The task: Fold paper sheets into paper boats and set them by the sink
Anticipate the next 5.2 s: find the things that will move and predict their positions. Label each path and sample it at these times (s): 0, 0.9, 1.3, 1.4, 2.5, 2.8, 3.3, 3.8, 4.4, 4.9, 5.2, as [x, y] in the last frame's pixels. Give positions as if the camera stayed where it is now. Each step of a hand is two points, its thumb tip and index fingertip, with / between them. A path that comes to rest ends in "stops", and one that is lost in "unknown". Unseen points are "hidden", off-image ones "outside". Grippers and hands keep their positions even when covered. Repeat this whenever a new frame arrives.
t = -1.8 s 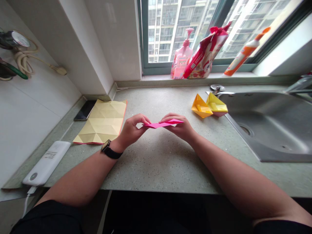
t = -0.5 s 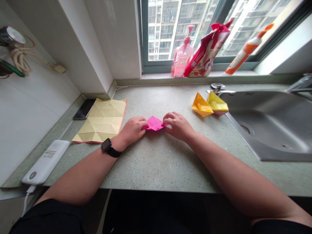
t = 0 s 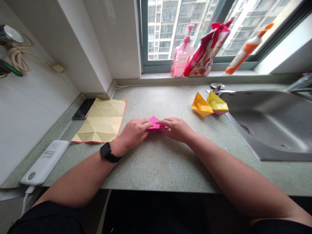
pink origami paper: [155, 124] [155, 129] [155, 129] [154, 129] [157, 129] [158, 129] [155, 129] stops
left hand: [148, 131]/[153, 128] [151, 127]/[150, 129] [150, 127]/[148, 129] [150, 127]/[149, 126] [152, 134]/[156, 133] [151, 134]/[156, 134] [151, 136]/[156, 136] [146, 140]/[146, 142] [149, 128]/[147, 129] [154, 133]/[153, 123] [151, 134]/[151, 123]
right hand: [161, 129]/[155, 126] [159, 127]/[161, 131] [159, 127]/[160, 128] [159, 127]/[160, 128] [159, 133]/[159, 119] [166, 132]/[164, 117] [157, 132]/[154, 127] [158, 132]/[154, 127] [157, 133]/[154, 127] [156, 134]/[153, 122] [163, 134]/[160, 119]

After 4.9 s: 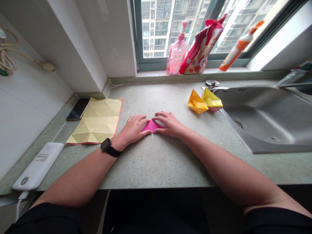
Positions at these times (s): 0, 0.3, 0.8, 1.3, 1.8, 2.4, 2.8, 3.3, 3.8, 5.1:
pink origami paper: [152, 127] [152, 127] [153, 127] [150, 125] [150, 120] [152, 125] [152, 124] [151, 120] [148, 117] [156, 121]
left hand: [151, 132]/[150, 122] [149, 133]/[148, 121] [148, 133]/[148, 121] [149, 133]/[150, 121] [151, 129]/[148, 109] [152, 127]/[151, 128] [152, 127]/[150, 129] [148, 122]/[146, 124] [143, 118]/[140, 115] [153, 127]/[151, 115]
right hand: [153, 132]/[150, 121] [160, 132]/[157, 117] [158, 128]/[156, 122] [156, 126]/[157, 126] [155, 125]/[156, 126] [154, 126]/[154, 128] [154, 125]/[155, 127] [161, 116]/[161, 119] [163, 115]/[162, 119] [154, 126]/[150, 123]

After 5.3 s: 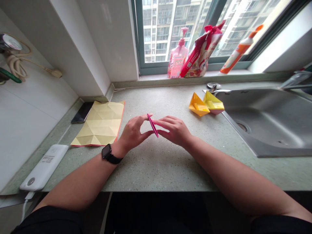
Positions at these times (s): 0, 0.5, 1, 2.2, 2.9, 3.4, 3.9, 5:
pink origami paper: [153, 125] [152, 125] [154, 122] [153, 129] [154, 132] [154, 131] stops
left hand: [155, 132]/[153, 118] [156, 134]/[151, 120] [151, 130]/[151, 117] [149, 128]/[151, 124] [151, 133]/[155, 124] [153, 137]/[156, 124] [154, 139]/[155, 123] [152, 137]/[152, 122]
right hand: [154, 130]/[150, 123] [153, 133]/[152, 124] [161, 125]/[154, 118] [157, 126]/[154, 124] [155, 131]/[153, 126] [155, 135]/[152, 125] [154, 138]/[152, 125] [157, 128]/[155, 125]

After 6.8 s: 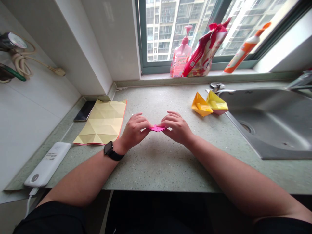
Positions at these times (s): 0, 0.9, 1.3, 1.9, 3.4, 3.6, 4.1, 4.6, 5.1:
pink origami paper: [157, 128] [156, 127] [157, 124] [158, 120] [158, 124] [161, 128] [156, 126] [155, 129] [156, 129]
left hand: [154, 128]/[153, 130] [154, 127]/[152, 129] [155, 126]/[150, 127] [150, 123]/[148, 124] [157, 133]/[156, 115] [155, 127]/[153, 120] [152, 124]/[152, 125] [156, 128]/[156, 130] [152, 123]/[152, 125]
right hand: [159, 127]/[158, 130] [159, 126]/[156, 128] [161, 124]/[158, 126] [165, 118]/[162, 120] [163, 118]/[163, 119] [163, 120]/[163, 122] [161, 122]/[159, 124] [158, 127]/[158, 130] [163, 122]/[163, 124]

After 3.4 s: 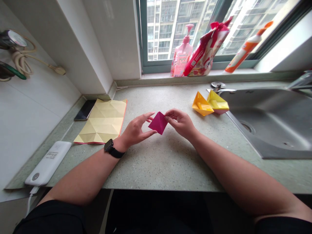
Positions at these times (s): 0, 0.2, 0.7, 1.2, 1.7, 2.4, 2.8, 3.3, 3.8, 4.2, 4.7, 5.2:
pink origami paper: [159, 123] [161, 127] [157, 125] [156, 128] [156, 128] [160, 113] [160, 112] [158, 121] [160, 118] [160, 119] [157, 127] [153, 130]
left hand: [157, 132]/[156, 114] [155, 126]/[154, 119] [152, 123]/[153, 124] [156, 128]/[157, 129] [153, 122]/[153, 124] [139, 111]/[140, 113] [140, 113]/[140, 112] [153, 131]/[156, 124] [152, 126]/[155, 127] [153, 125]/[153, 116] [155, 125]/[153, 131] [150, 125]/[148, 130]
right hand: [164, 118]/[164, 118] [164, 119]/[164, 121] [162, 122]/[159, 123] [159, 126]/[158, 129] [164, 121]/[164, 124] [180, 105]/[181, 107] [182, 104]/[183, 106] [172, 114]/[171, 115] [165, 121]/[168, 111] [161, 122]/[157, 120] [163, 117]/[158, 122] [156, 132]/[152, 124]

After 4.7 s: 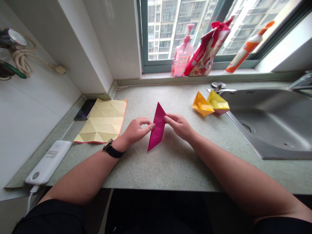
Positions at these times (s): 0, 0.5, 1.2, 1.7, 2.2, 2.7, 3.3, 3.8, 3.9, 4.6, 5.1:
pink origami paper: [157, 127] [153, 130] [154, 133] [153, 133] [153, 133] [153, 128] [154, 133] [153, 132] [153, 132] [153, 129] [158, 127]
left hand: [155, 125]/[153, 131] [150, 124]/[148, 129] [153, 130]/[154, 120] [152, 126]/[154, 117] unknown
right hand: [163, 117]/[158, 121] [156, 131]/[152, 124] [154, 135]/[152, 121] [152, 138]/[152, 122] [147, 146]/[153, 123] [144, 158]/[146, 135] [157, 129]/[154, 125] [154, 134]/[152, 128] [153, 134]/[152, 126] [156, 127]/[155, 119] [159, 124]/[156, 116]

